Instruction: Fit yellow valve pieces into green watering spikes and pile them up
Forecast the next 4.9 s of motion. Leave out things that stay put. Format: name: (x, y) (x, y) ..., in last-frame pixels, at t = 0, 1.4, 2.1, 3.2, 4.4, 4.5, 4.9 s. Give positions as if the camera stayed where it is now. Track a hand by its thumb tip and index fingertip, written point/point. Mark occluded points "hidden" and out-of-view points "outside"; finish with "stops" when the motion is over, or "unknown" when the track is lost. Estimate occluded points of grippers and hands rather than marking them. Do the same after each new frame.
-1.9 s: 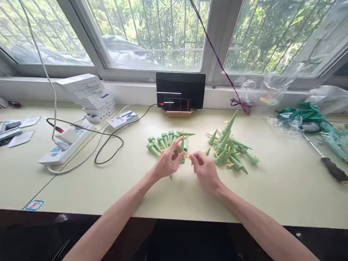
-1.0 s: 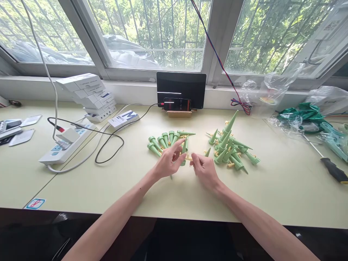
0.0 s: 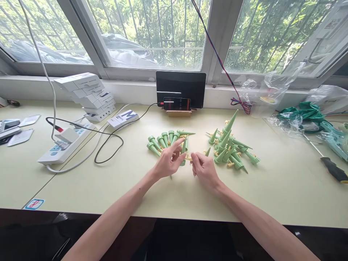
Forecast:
right hand: (192, 154)/(193, 166) (192, 154)/(190, 154) (192, 154)/(193, 167) (191, 155)/(190, 160) (189, 157)/(189, 159) (189, 157)/(189, 160) (190, 157)/(191, 164)

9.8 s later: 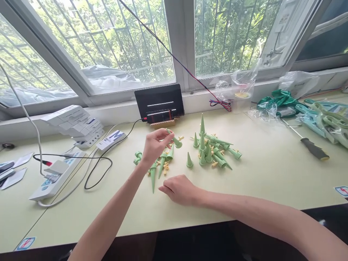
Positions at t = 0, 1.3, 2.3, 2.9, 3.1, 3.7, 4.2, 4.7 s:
green watering spike: (176, 141) (191, 150) (190, 152) (186, 154) (186, 155) (179, 160) (186, 158) (187, 157)
yellow valve piece: (181, 138) hidden hidden hidden hidden (186, 160) hidden hidden
left hand: (176, 135)/(175, 136) (194, 142)/(191, 148) (192, 144)/(190, 151) (190, 147)/(186, 153) (189, 148)/(186, 153) (182, 150)/(180, 156) (188, 150)/(187, 154) (190, 150)/(188, 153)

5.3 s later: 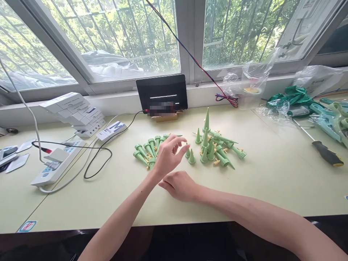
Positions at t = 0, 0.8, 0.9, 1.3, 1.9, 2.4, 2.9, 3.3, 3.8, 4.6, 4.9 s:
green watering spike: hidden hidden hidden hidden hidden (161, 162) (159, 163) (158, 165) (154, 155) (171, 163) (171, 163)
left hand: (189, 145)/(188, 144) (193, 148)/(192, 152) (190, 144)/(190, 146) (189, 143)/(191, 145) (190, 143)/(189, 143) (161, 157)/(161, 158) (164, 153)/(166, 150) (162, 153)/(163, 154) (155, 146)/(155, 146) (165, 156)/(166, 155) (156, 150)/(158, 152)
right hand: (161, 183)/(169, 190) (160, 184)/(168, 189) (160, 184)/(171, 190) (161, 184)/(171, 189) (161, 184)/(171, 189) (161, 185)/(171, 189) (162, 183)/(172, 189) (162, 183)/(174, 186) (164, 179)/(172, 185) (172, 168)/(166, 165) (175, 166)/(171, 164)

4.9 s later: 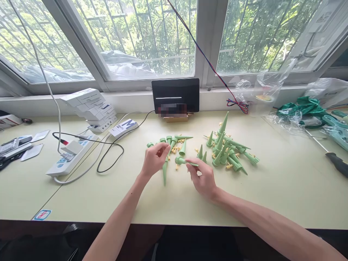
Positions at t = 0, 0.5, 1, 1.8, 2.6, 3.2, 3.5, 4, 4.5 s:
green watering spike: (185, 162) (188, 166) (185, 163) (163, 138) (164, 140) (165, 141) (164, 140) (160, 141) (168, 141)
yellow valve piece: hidden hidden hidden hidden hidden hidden hidden (172, 141) (177, 172)
left hand: (170, 148)/(171, 150) (187, 173)/(189, 167) (184, 169)/(188, 167) (163, 142)/(165, 147) (163, 143)/(167, 148) (164, 143)/(168, 149) (165, 143)/(169, 147) (164, 143)/(165, 147) (167, 145)/(173, 146)
right hand: (189, 165)/(185, 163) (192, 163)/(190, 165) (190, 163)/(187, 164) (183, 151)/(179, 152) (183, 142)/(181, 143) (181, 143)/(181, 141) (180, 140)/(181, 139) (172, 143)/(173, 145) (179, 176)/(178, 178)

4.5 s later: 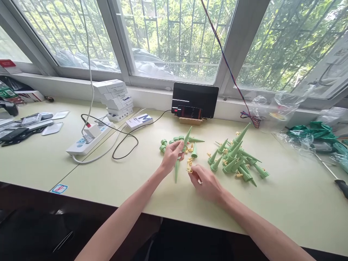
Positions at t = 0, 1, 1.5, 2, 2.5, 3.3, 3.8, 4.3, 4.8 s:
green watering spike: (186, 139) (197, 149) (197, 151) (196, 151) (197, 152) (197, 156) (198, 157) (197, 157) (194, 155)
yellow valve piece: (190, 170) (201, 159) (201, 159) (200, 161) (200, 160) (199, 163) (197, 164) (195, 166) (198, 164)
left hand: (185, 142)/(189, 145) (196, 154)/(197, 156) (196, 155)/(199, 156) (195, 154)/(197, 155) (195, 156)/(197, 155) (196, 159)/(199, 158) (196, 159)/(197, 161) (196, 159)/(190, 164) (196, 158)/(190, 164)
right hand: (192, 174)/(190, 176) (204, 164)/(202, 160) (204, 163)/(202, 160) (202, 163)/(201, 163) (202, 162)/(201, 166) (202, 164)/(201, 175) (199, 166)/(197, 175) (197, 167)/(196, 176) (199, 165)/(196, 169)

